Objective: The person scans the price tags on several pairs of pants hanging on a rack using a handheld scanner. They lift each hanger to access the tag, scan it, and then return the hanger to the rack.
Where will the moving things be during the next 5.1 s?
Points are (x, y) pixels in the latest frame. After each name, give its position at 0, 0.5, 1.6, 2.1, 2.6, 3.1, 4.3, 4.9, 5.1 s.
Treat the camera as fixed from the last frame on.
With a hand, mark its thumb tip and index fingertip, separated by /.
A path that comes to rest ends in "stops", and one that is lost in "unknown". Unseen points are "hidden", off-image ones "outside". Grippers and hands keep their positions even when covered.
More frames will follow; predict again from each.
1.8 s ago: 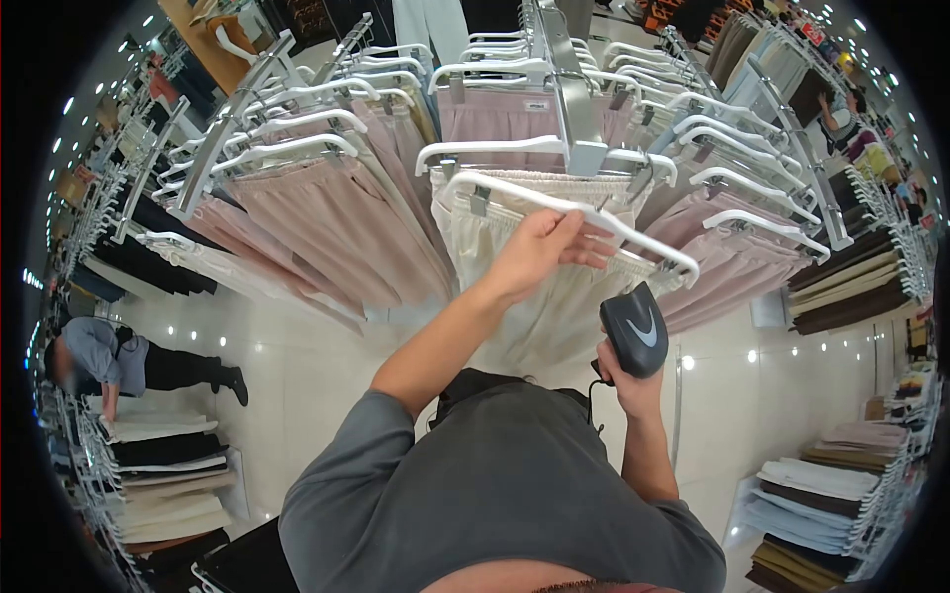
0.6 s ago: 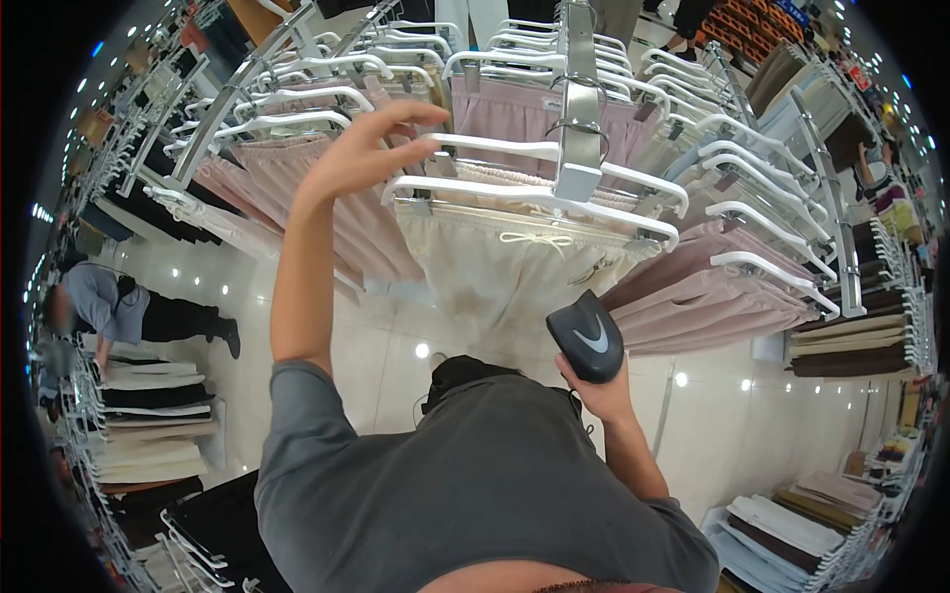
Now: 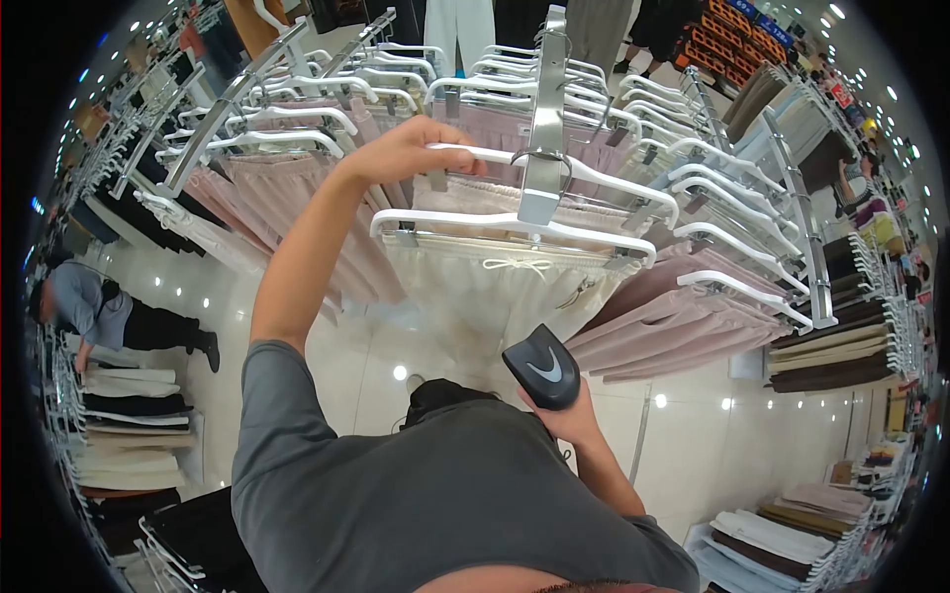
black handheld barcode scanner: (543, 368) (509, 365) (281, 313) (296, 312) (311, 331) (325, 343) (264, 366) (221, 399) (227, 387)
pinkish-white drawstring pants on a white hanger: (502, 197) (471, 208) (214, 246) (226, 247) (234, 247) (270, 254) (234, 271) (221, 280) (199, 270)
left hand: (470, 164)/(476, 171) (429, 197)/(436, 201) (192, 201)/(197, 199) (197, 203)/(201, 204) (184, 204)/(182, 197) (301, 335)/(306, 332) (228, 247)/(255, 231) (203, 243)/(212, 244) (187, 219)/(190, 229)
right hand: (517, 394)/(526, 371) (484, 393)/(496, 370) (265, 333)/(274, 319) (279, 325)/(286, 329) (294, 345)/(300, 343) (305, 357)/(312, 356) (253, 396)/(261, 371) (220, 427)/(216, 383) (219, 424)/(226, 382)

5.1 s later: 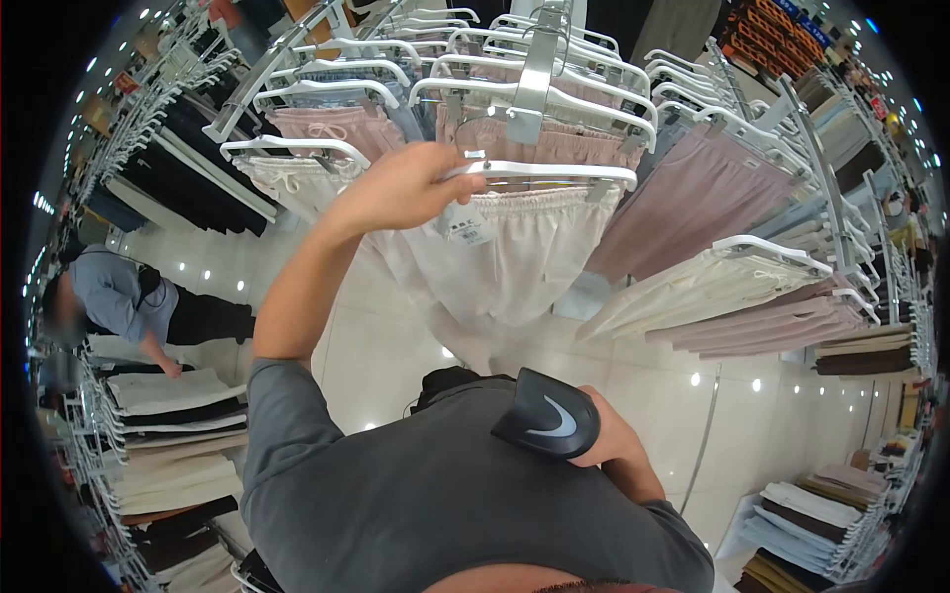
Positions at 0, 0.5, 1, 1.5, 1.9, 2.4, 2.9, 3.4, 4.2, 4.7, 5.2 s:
black handheld barcode scanner: (549, 417) (531, 331) (509, 298) (503, 282) (499, 285) (507, 295) (505, 306) (561, 319) (649, 346) (600, 326) (582, 297)
pinkish-white drawstring pants on a white hanger: (490, 259) (494, 235) (497, 223) (497, 223) (497, 223) (457, 216) (451, 217) (466, 265) (523, 248) (512, 218) (481, 215)
left hand: (481, 180)/(458, 195) (513, 157)/(502, 157) (473, 235)/(468, 216) (485, 231)/(492, 226) (480, 233)/(487, 225) (462, 132)/(467, 117) (463, 160)/(472, 141) (442, 234)/(457, 258) (602, 189)/(605, 191) (594, 156)/(598, 168) (563, 161)/(581, 172)
right hand: (553, 466)/(534, 409) (509, 363)/(521, 337) (492, 325)/(498, 323) (488, 310)/(499, 299) (484, 313)/(495, 302) (483, 318)/(490, 309) (480, 332)/(491, 320) (531, 345)/(547, 318) (593, 361)/(615, 333) (557, 343)/(587, 314) (543, 315)/(554, 301)

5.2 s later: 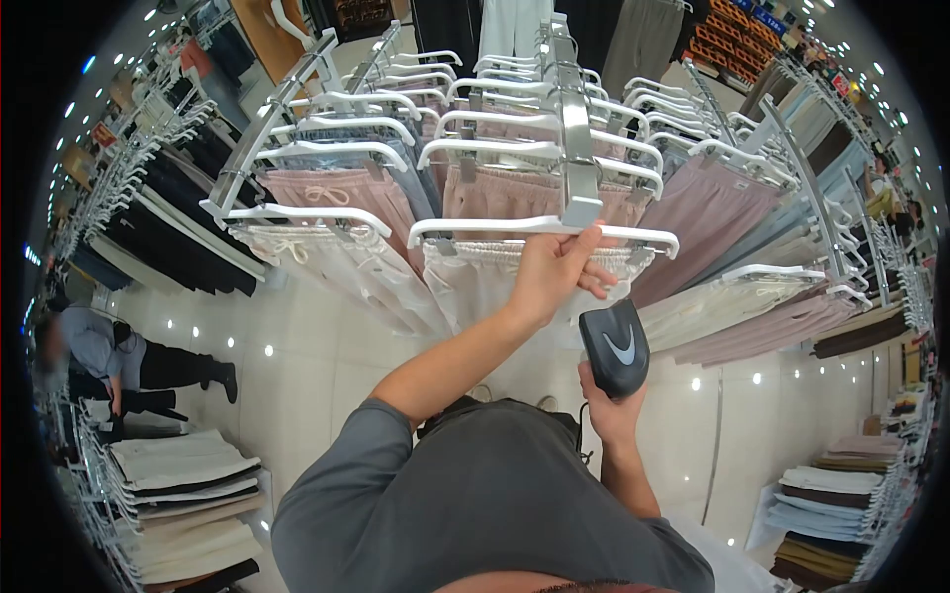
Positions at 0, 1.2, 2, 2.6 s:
black handheld barcode scanner: (615, 348) (590, 352) (704, 352) (813, 364)
pinkish-white drawstring pants on a white hanger: (512, 282) (531, 276) (616, 320) (761, 350)
left hand: (594, 226)/(605, 232) (502, 223)/(495, 212) (544, 289)/(542, 272) (732, 323)/(741, 309)
right hand: (580, 370)/(589, 356) (577, 373)/(584, 348) (682, 363)/(694, 350) (792, 354)/(802, 346)

